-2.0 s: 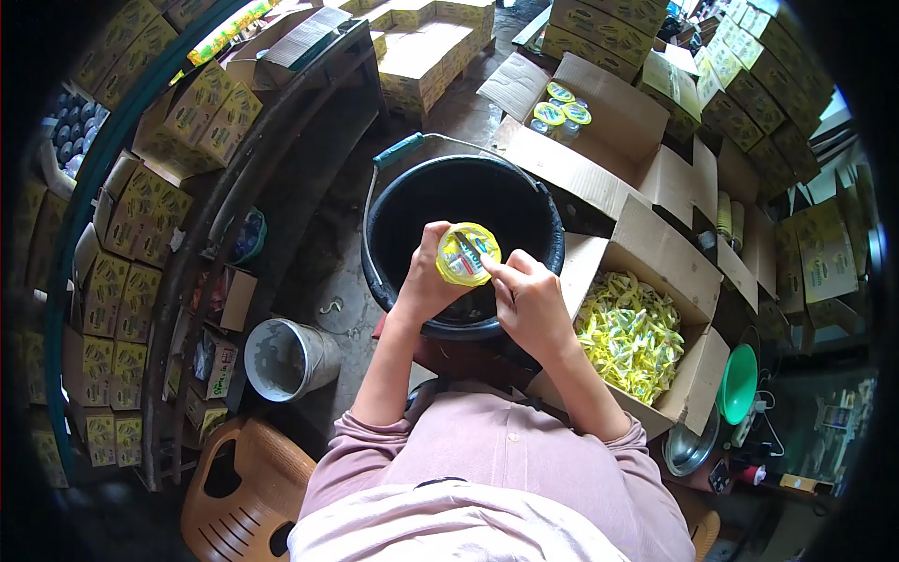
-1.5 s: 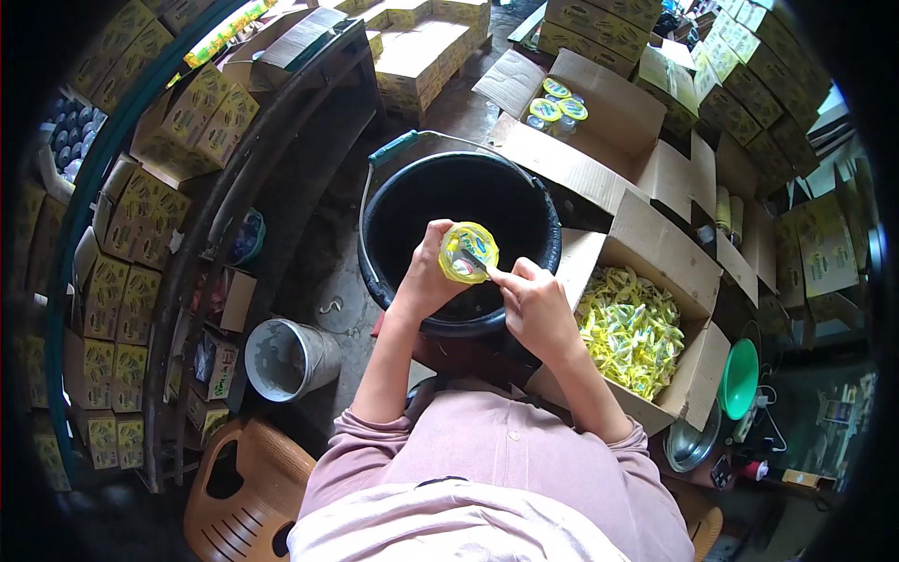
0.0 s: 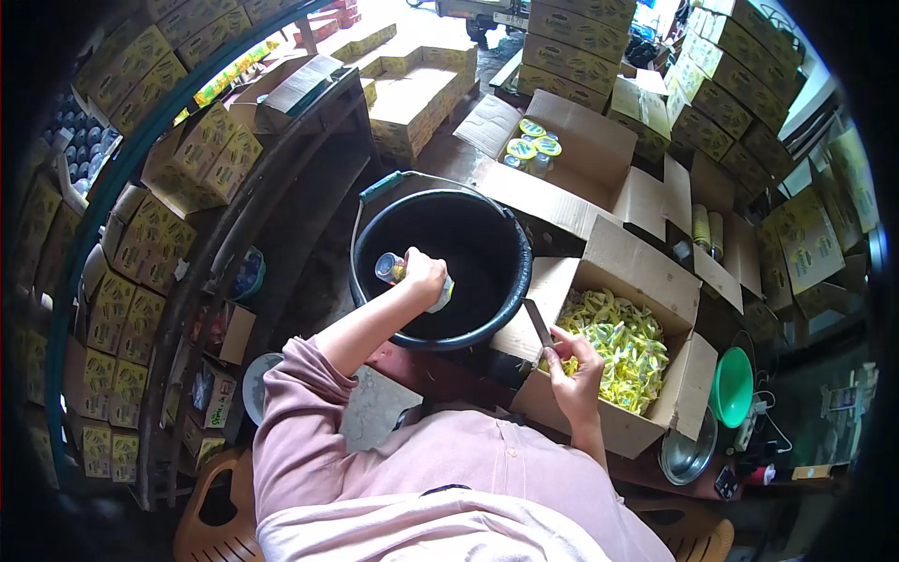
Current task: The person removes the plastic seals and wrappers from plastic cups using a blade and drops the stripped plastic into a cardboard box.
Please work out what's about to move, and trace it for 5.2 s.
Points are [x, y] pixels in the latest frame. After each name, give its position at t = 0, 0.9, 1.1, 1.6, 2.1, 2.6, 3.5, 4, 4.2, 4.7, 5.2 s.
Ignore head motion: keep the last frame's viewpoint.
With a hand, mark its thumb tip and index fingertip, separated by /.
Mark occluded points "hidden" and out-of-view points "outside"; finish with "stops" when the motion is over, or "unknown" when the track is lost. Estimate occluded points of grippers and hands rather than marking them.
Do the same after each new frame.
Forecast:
clear plastic cup with yellow rim: [416, 280] [430, 315] [431, 321] [429, 319] [434, 304] [431, 318] [467, 270] [470, 278] [470, 279] [472, 283] [471, 309]
flat metal blade: [541, 327] [553, 309] [556, 309] [559, 307] [562, 307] [564, 304] [517, 255] [499, 253] [496, 255] [502, 247] [502, 263]
yellow printed plastic seal: [442, 294] [440, 315] [439, 322] [438, 319] [443, 304] [439, 318] [472, 261] [472, 272] [472, 273] [476, 274] [483, 290]
left hand: [421, 295]/[430, 274] [428, 327]/[424, 299] [432, 330]/[423, 303] [431, 326]/[418, 302] [436, 319]/[421, 296] [426, 335]/[419, 312] [481, 287]/[459, 248] [486, 294]/[468, 253] [488, 293]/[471, 255] [489, 310]/[488, 275] [463, 339]/[498, 323]
right hand: [550, 352]/[552, 331] [562, 337]/[567, 315] [566, 335]/[570, 316] [567, 333]/[572, 313] [568, 332]/[573, 314] [566, 333]/[576, 313] [539, 268]/[536, 259] [522, 262]/[512, 252] [517, 269]/[508, 255] [512, 269]/[503, 252] [509, 284]/[504, 271]

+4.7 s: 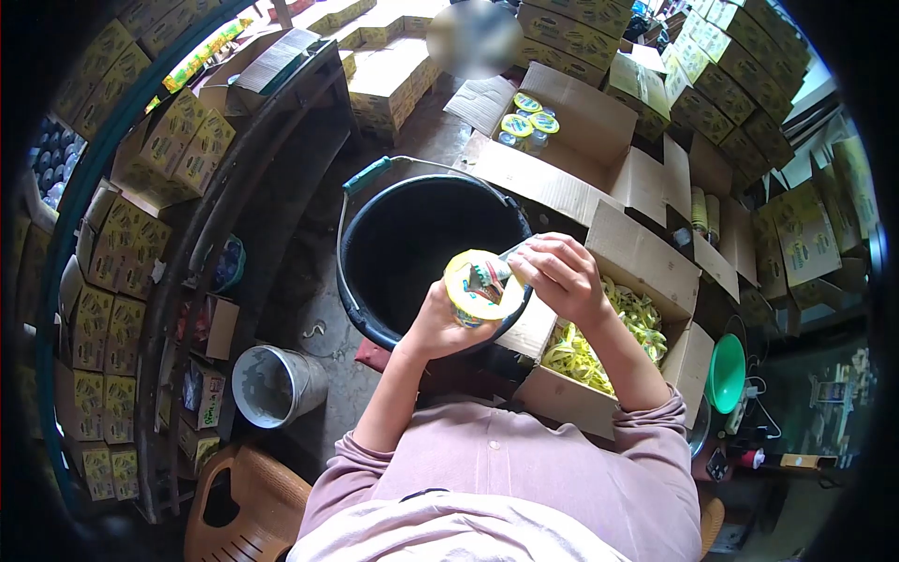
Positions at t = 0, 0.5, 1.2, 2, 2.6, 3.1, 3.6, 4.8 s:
clear plastic cup with yellow rim: [479, 292] [481, 326] [502, 294] [518, 297] [626, 371] [665, 406] [686, 398] [667, 383]
flat metal blade: [514, 253] [515, 274] [535, 268] [545, 273] [641, 364] [688, 393] [697, 399] [691, 367]
yellow printed plastic seal: [483, 282] [494, 305] [509, 287] [530, 290] [636, 366] [680, 398] [694, 393] [672, 378]
left hand: [498, 322]/[497, 283] [474, 362]/[511, 339] [513, 329]/[512, 279] [518, 336]/[534, 280] [617, 410]/[634, 381] [656, 437]/[676, 403] [677, 431]/[692, 377] [665, 406]/[676, 360]
right hand: [524, 277]/[516, 261] [523, 297]/[519, 284] [542, 290]/[538, 280] [557, 296]/[558, 287] [656, 380]/[666, 373] [698, 396]/[704, 395] [716, 399]/[721, 402] [689, 379]/[692, 364]

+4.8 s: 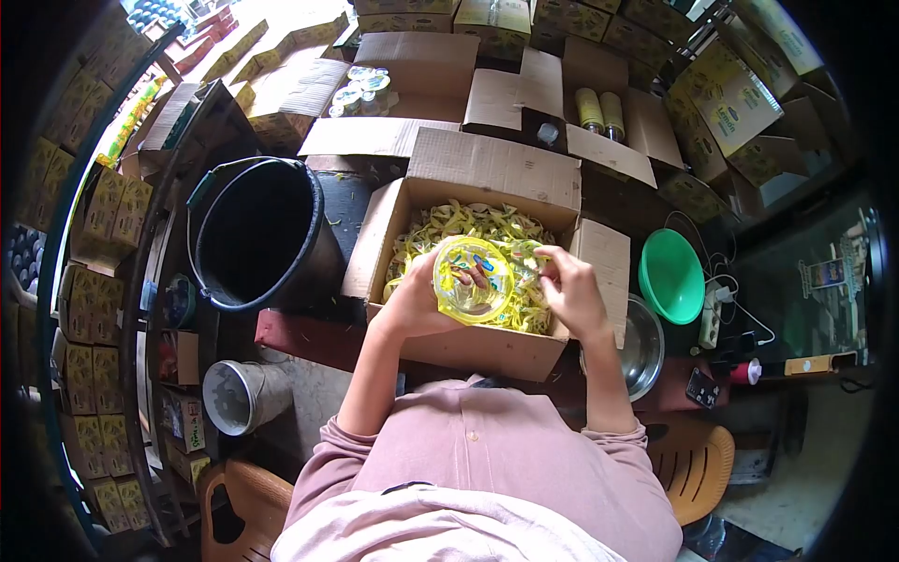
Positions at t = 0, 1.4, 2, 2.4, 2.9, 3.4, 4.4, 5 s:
clear plastic cup with yellow rim: [471, 282] [479, 295] [483, 299] [494, 303] [484, 312] [487, 290] [496, 283] [493, 316]
flat metal blade: [542, 261] [533, 281] [535, 284] [503, 300] [500, 305] [520, 272] [527, 269] [511, 293]
yellow printed plastic seal: [476, 275] [485, 287] [490, 290] [509, 295] [506, 294] [504, 273] [512, 272] [519, 303]
left hand: [480, 314]/[474, 251] [487, 330]/[483, 261] [492, 340]/[494, 277] [492, 346]/[504, 294] [489, 354]/[510, 314] [494, 324]/[499, 269] [503, 312]/[505, 265] [501, 355]/[520, 313]
right hand: [547, 278]/[540, 257] [549, 294]/[543, 283] [546, 296]/[544, 287] [535, 305]/[540, 301] [527, 307]/[529, 297] [533, 274]/[533, 254] [532, 274]/[528, 240] [526, 286]/[522, 254]

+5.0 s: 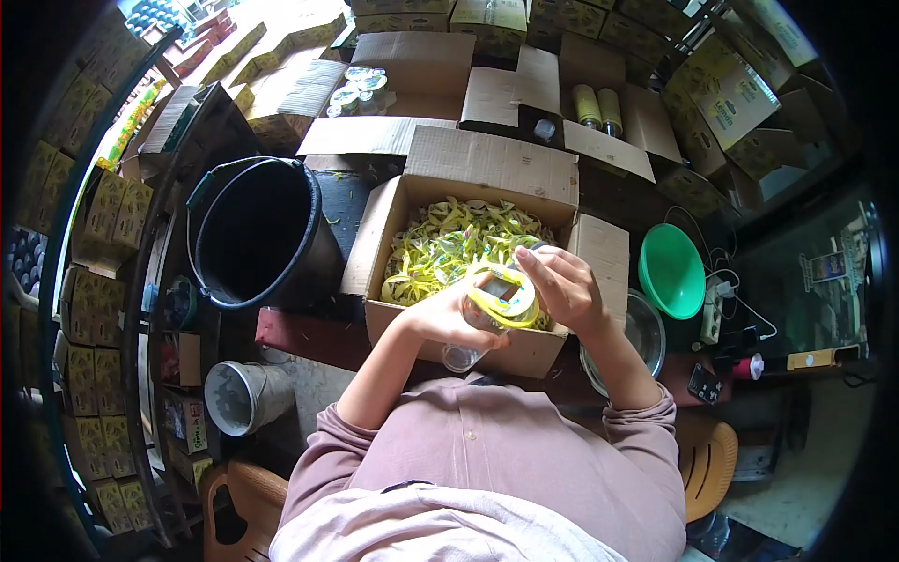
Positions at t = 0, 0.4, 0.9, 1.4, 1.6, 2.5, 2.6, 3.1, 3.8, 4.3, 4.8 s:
clear plastic cup with yellow rim: [489, 309] [484, 327] [473, 329] [499, 275] [501, 284] [492, 306] [494, 309] [496, 309] [494, 272] [488, 286] [493, 297]
flat metal blade: [506, 285] [501, 293] [499, 298] [513, 259] [510, 262] [506, 279] [507, 280] [540, 254] [566, 250] [543, 267] [542, 270]
yellow printed plastic seal: [514, 295] [510, 307] [490, 303] [504, 267] [503, 277] [499, 284] [492, 276] [520, 251] hidden hidden hidden
left hand: [497, 348]/[516, 306] [462, 357]/[509, 348] [441, 326]/[506, 355] [493, 311]/[485, 244] [506, 312]/[499, 255] [504, 344]/[516, 303] [504, 350]/[518, 316] [496, 362]/[521, 307] [504, 315]/[491, 237] [508, 333]/[490, 254] [513, 330]/[498, 259]
right hand: [521, 278]/[516, 245] [513, 291]/[505, 272] [512, 295]/[504, 279] [530, 265]/[526, 250] [529, 266]/[526, 253] [523, 280]/[521, 266] [522, 278]/[521, 264] [550, 245]/[552, 232] [561, 264]/[566, 252] [533, 285]/[539, 268] [536, 285]/[540, 268]

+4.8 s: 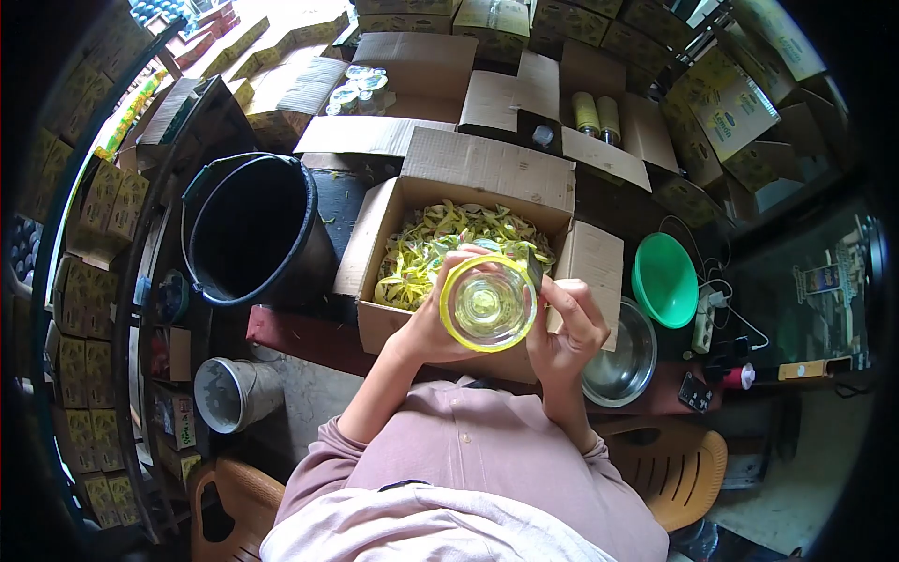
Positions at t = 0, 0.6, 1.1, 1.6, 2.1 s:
clear plastic cup with yellow rim: [487, 302] [481, 274] stops
left hand: [507, 336]/[494, 264] [497, 313]/[485, 240] [511, 305]/[487, 231] [514, 309]/[491, 240] [510, 316]/[494, 246]

